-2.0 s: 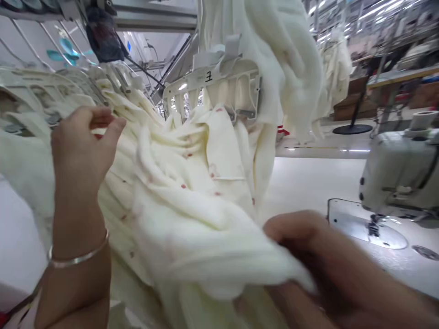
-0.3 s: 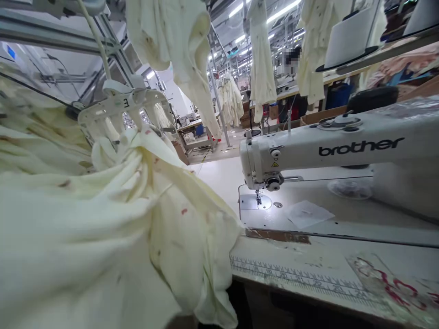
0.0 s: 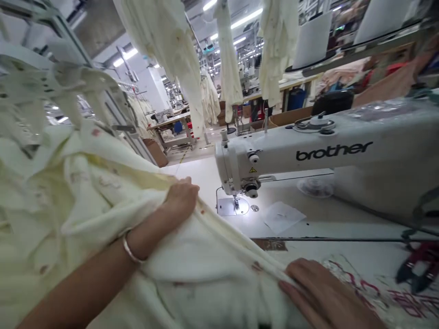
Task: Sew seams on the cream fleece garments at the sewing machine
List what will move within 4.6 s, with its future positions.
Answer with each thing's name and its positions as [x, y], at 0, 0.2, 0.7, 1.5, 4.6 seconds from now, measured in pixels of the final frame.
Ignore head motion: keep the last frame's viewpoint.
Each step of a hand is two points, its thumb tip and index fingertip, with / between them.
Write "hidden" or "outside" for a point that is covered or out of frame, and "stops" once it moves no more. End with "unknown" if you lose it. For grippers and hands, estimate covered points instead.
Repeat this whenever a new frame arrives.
cream fleece garment: [144, 233] [155, 221] [169, 212] [178, 216] [167, 216]
left hand: [191, 194]/[195, 197] [197, 194]/[199, 197] [224, 245]/[223, 249] [251, 243]/[247, 238] [231, 200]/[231, 202]

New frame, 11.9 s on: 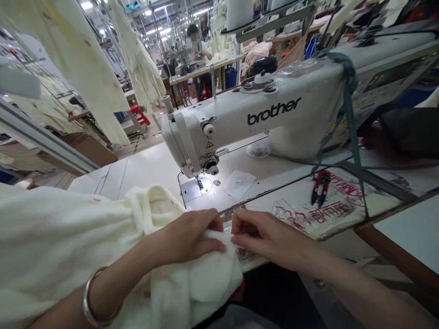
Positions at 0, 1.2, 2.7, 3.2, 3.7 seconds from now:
cream fleece garment: [110, 242] [108, 244] [117, 220] [112, 224] [106, 222]
left hand: [225, 247]/[220, 232] [215, 230]/[217, 234] [194, 189]/[185, 186] [194, 185]/[191, 185] unknown
right hand: [234, 237]/[238, 240] [227, 234]/[226, 235] [206, 185]/[207, 182] [199, 177]/[202, 180] [217, 201]/[202, 204]

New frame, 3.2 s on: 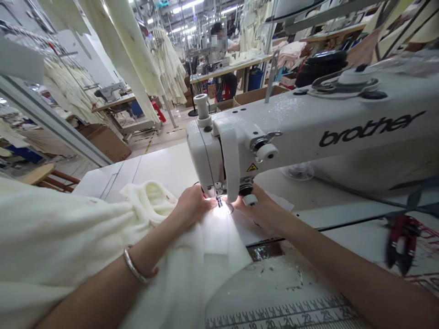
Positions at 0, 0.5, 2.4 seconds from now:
cream fleece garment: [113, 242] [106, 243] [121, 230]
right hand: [220, 195]/[223, 197] [245, 236]/[223, 234] [229, 240]/[215, 225]

